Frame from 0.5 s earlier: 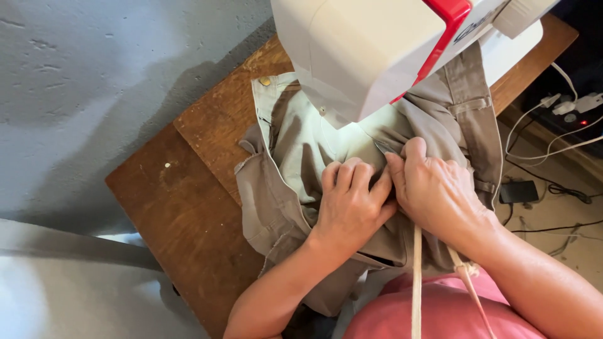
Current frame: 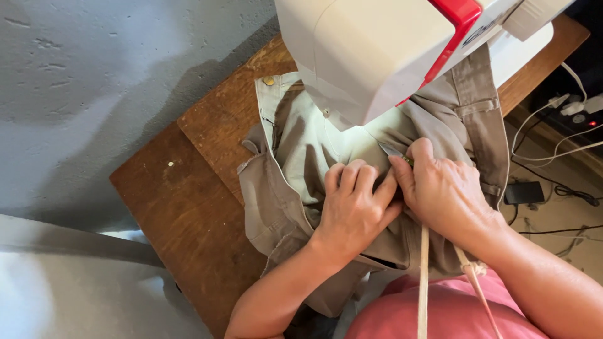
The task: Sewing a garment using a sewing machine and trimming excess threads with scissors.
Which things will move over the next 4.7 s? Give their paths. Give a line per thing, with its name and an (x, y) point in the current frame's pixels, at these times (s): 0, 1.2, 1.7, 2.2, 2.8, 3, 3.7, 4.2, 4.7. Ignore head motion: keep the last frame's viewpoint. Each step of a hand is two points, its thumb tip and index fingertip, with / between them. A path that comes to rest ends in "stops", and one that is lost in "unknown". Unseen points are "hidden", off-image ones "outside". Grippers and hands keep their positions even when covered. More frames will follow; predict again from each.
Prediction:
small thread snips: (396, 154) (436, 126) (405, 138) (420, 132) (395, 150) (394, 150) (391, 146) (390, 141) (389, 139)
khaki trousers: (367, 176) (375, 179) (374, 175) (375, 173) (375, 169) (374, 169) (370, 167) stops
left hand: (400, 188)/(394, 167) (392, 200)/(390, 166) (397, 202)/(391, 169) (397, 204)/(395, 164) (399, 198)/(394, 170) (403, 195)/(396, 170) stops
right hand: (395, 160)/(420, 163) (435, 140)/(454, 135) (397, 142)/(402, 133) (404, 141)/(420, 120) (406, 159)/(417, 159) (406, 161)/(413, 158) (394, 149)/(416, 157) (396, 147)/(417, 153) (395, 144)/(418, 153)

